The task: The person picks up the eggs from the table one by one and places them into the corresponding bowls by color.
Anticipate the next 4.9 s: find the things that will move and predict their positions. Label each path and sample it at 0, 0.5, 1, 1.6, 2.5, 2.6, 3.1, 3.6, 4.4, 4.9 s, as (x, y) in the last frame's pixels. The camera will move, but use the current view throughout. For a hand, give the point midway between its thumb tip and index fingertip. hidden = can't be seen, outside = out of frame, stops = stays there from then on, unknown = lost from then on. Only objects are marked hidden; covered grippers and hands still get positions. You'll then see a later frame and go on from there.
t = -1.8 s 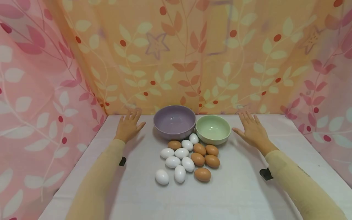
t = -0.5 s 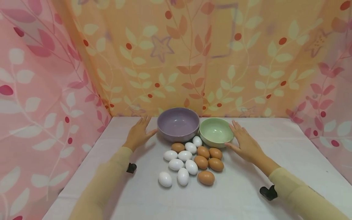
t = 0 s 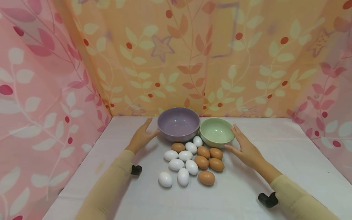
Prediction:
right hand: (228, 137) (227, 142) (226, 144) (227, 150) (225, 156) (224, 158) (222, 160) (221, 163) stops

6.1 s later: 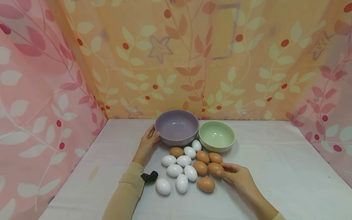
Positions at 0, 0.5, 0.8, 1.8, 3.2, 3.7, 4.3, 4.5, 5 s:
brown egg: (216, 170) (216, 169) (217, 167) (216, 154) (215, 139) (215, 136) (214, 134) (213, 134) (211, 134)
right hand: (218, 169) (218, 167) (219, 165) (218, 151) (218, 136) (217, 133) (216, 132) (214, 132) (212, 132)

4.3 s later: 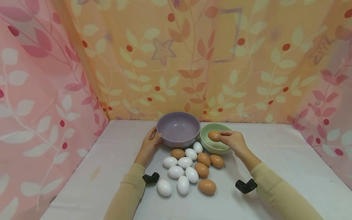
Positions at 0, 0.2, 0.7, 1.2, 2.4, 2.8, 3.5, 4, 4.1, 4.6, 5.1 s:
right hand: (217, 134) (215, 134) (213, 134) (212, 135) (211, 138) (211, 138) (211, 139) (212, 140) (212, 140) (213, 136) (215, 136)

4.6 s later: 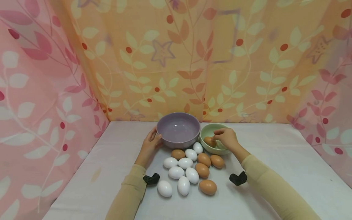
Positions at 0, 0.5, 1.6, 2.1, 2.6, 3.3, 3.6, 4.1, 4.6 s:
right hand: (213, 136) (214, 136) (217, 158) (216, 165) (213, 175) (210, 181) (209, 184) (209, 187) (208, 186)

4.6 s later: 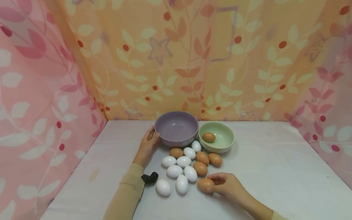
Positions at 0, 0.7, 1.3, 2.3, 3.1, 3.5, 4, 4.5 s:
brown egg: (206, 186) (208, 182) (210, 177) (212, 165) (213, 150) (214, 145) (215, 140) (215, 138)
right hand: (207, 185) (209, 182) (211, 176) (214, 163) (214, 148) (215, 143) (215, 137) (216, 135)

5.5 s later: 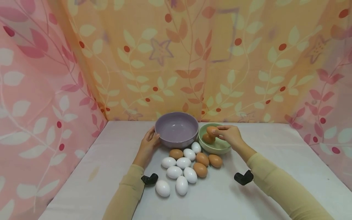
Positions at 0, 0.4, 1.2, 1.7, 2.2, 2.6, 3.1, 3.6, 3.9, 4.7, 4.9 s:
right hand: (215, 129) (214, 128) (214, 129) (212, 132) (212, 133) (211, 134) (212, 135) (212, 134) (213, 131) (216, 142) (217, 145)

